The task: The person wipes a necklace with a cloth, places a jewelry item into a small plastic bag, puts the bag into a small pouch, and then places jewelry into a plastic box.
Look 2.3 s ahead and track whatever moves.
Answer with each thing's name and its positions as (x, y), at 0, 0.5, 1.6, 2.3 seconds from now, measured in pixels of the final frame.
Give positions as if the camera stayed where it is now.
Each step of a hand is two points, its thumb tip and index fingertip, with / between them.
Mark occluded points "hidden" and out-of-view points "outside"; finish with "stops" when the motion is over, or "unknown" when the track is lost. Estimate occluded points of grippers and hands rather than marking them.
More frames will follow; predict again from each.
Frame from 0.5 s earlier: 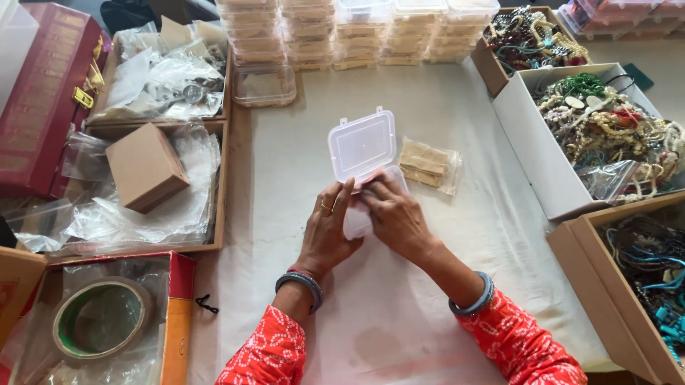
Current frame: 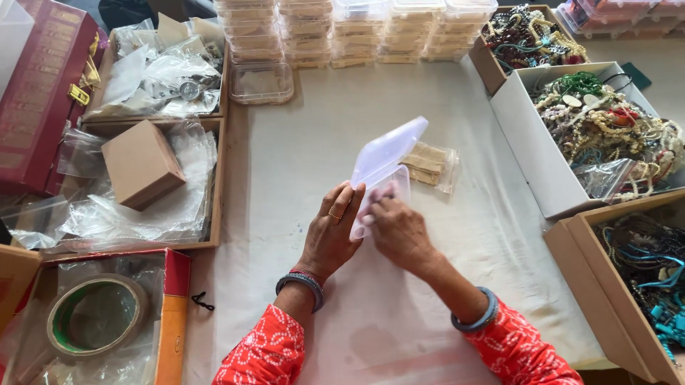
clear hinged plastic box: (380, 178) (388, 200) (386, 218) (361, 186)
pink cloth: (381, 197) (429, 193) (377, 193) (390, 187)
left hand: (355, 229)/(360, 183) (363, 254)/(361, 190) (361, 259)/(365, 201) (348, 244)/(345, 181)
right hand: (374, 214)/(376, 212) (423, 178)/(411, 174) (372, 193)/(363, 183) (397, 186)/(382, 179)

